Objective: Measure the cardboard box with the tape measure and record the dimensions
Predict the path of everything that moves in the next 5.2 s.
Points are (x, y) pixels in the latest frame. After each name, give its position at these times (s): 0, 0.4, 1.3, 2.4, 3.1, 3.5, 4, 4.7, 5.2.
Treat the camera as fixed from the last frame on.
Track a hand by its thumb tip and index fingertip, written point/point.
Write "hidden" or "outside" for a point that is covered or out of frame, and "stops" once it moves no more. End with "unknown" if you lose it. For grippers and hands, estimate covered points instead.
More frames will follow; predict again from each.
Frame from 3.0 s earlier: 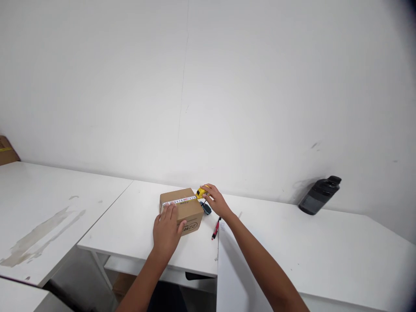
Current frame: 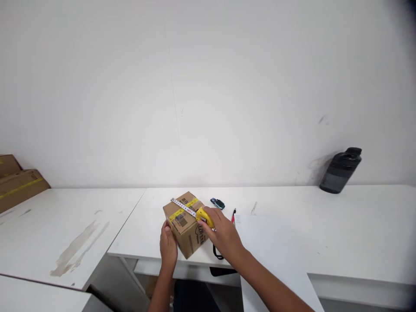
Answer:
yellow tape measure: (205, 218) (209, 223) (289, 215) (292, 218) stops
red and black pen: (233, 217) (233, 217) (233, 217) (258, 214) (255, 214) (258, 212) (261, 210) (266, 207) (255, 210)
left hand: (167, 226)/(169, 219) (169, 226)/(168, 221) (216, 261)/(207, 247) (238, 241)/(235, 228) (240, 243)/(236, 229) unknown
right hand: (203, 219)/(201, 207) (206, 226)/(205, 211) (290, 210)/(292, 213) (245, 206)/(239, 214) (241, 212)/(242, 223) (242, 211)/(243, 222) (243, 212)/(245, 222) (245, 211)/(248, 222) (253, 215)/(244, 207)

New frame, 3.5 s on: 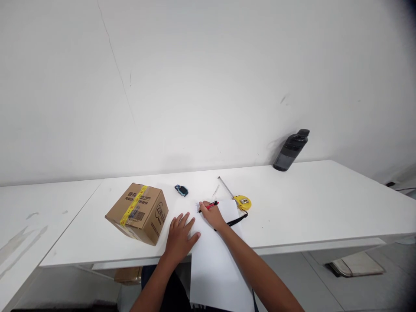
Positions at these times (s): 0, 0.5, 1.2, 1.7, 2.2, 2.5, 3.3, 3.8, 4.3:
small cardboard box with yellow tape: (138, 213) (138, 213) (138, 213) (138, 213) (138, 213) (137, 217) (144, 219) (151, 215) (150, 212)
yellow tape measure: (244, 203) (244, 203) (244, 203) (244, 203) (243, 209) (224, 196) (160, 203) (150, 231) (155, 231)
red and black pen: (209, 206) (211, 206) (214, 205) (200, 211) (169, 214) stops
right hand: (201, 202)/(201, 212) (202, 202)/(203, 212) (204, 201)/(205, 211) (211, 203)/(204, 196) (238, 205)/(246, 210) (223, 197)/(229, 187) (164, 205)/(160, 189) (157, 226)/(148, 216) (160, 228)/(154, 215)

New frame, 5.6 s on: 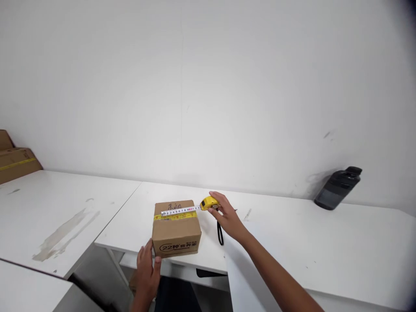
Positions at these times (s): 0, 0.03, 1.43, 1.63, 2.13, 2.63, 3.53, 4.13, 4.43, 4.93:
small cardboard box with yellow tape: (176, 228) (177, 228) (172, 218) stops
yellow tape measure: (209, 203) (207, 202) (290, 231) stops
red and black pen: hidden hidden (229, 210) (233, 205) (252, 222) (245, 221) stops
left hand: (157, 256)/(154, 240) (157, 256)/(154, 240) (210, 310)/(216, 296) (220, 292)/(223, 272) (220, 212)/(214, 202) (221, 220)/(212, 204) unknown
right hand: (211, 210)/(208, 194) (209, 208)/(206, 193) (237, 211)/(230, 206) (240, 210)/(234, 207) (238, 215)/(231, 219) (228, 221)/(233, 232) (230, 222)/(235, 233) (231, 222)/(238, 232) (232, 221)/(238, 232) (232, 221)/(232, 229)

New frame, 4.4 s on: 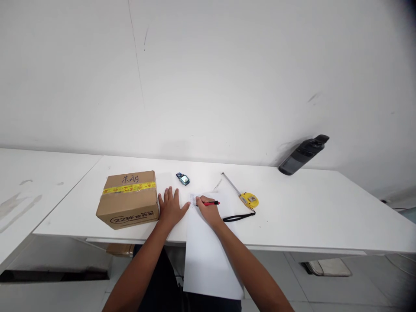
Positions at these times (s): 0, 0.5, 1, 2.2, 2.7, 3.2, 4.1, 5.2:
small cardboard box with yellow tape: (129, 199) (129, 199) (129, 199) (157, 210) (157, 210) (161, 206) (165, 208) (148, 219)
yellow tape measure: (250, 200) (250, 200) hidden (163, 208) (169, 210) (152, 233) (163, 237) (180, 240)
red and black pen: (209, 204) (207, 205) (190, 198) stops
left hand: (187, 202)/(176, 190) (187, 202)/(177, 190) (169, 263)/(179, 254) (130, 208)/(119, 194) (130, 209)/(131, 194) (155, 229)/(133, 215) (159, 181)/(158, 181) (117, 202)/(126, 210)
right hand: (197, 197)/(202, 207) (197, 196)/(197, 203) (236, 193)/(244, 187) (171, 206)/(165, 198) (176, 208)/(171, 199) (166, 218)/(159, 213) (167, 224)/(166, 214) (176, 230)/(188, 216)

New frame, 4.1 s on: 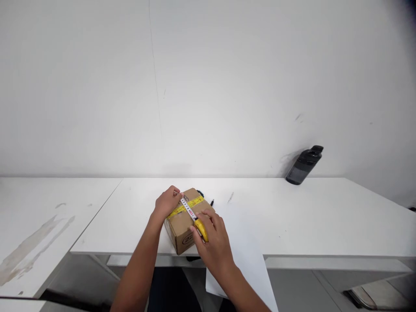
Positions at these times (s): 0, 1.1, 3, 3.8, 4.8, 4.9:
small cardboard box with yellow tape: (187, 220) (175, 230) (148, 221) (154, 217) stops
yellow tape measure: (201, 229) (214, 229) (257, 205) stops
red and black pen: (212, 204) (212, 204) (212, 204) (227, 210) stops
left hand: (182, 194)/(180, 194) (151, 212)/(156, 221) (133, 243)/(133, 235) (213, 236)/(211, 223) stops
right hand: (198, 226)/(196, 217) (206, 230)/(213, 220) (231, 198)/(222, 189) (211, 206)/(210, 213) (212, 207)/(219, 217) (212, 207)/(219, 216)

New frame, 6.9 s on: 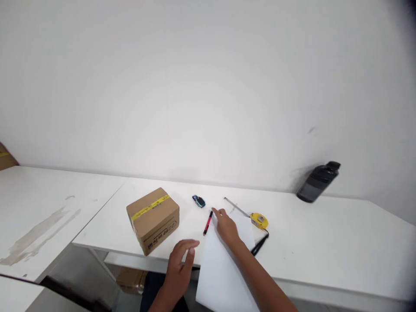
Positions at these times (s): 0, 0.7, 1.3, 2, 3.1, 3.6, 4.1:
small cardboard box with yellow tape: (153, 220) (158, 228) (174, 229) (175, 223) (172, 225) (153, 225) (153, 224)
yellow tape measure: (259, 221) (257, 212) (196, 215) (206, 214) (213, 223) (194, 219) (209, 203)
red and black pen: (208, 223) (194, 222) stops
left hand: (189, 247)/(196, 243) (140, 211)/(147, 199) (153, 216)/(153, 202) (159, 217)/(155, 205) (152, 222)/(147, 212) (135, 234)/(135, 230) (132, 239)/(134, 235)
right hand: (223, 220)/(214, 209) (257, 213)/(259, 213) (199, 224)/(200, 207) (205, 225)/(211, 208) (211, 231)/(220, 217) (195, 229)/(198, 210) (212, 211)/(218, 196)

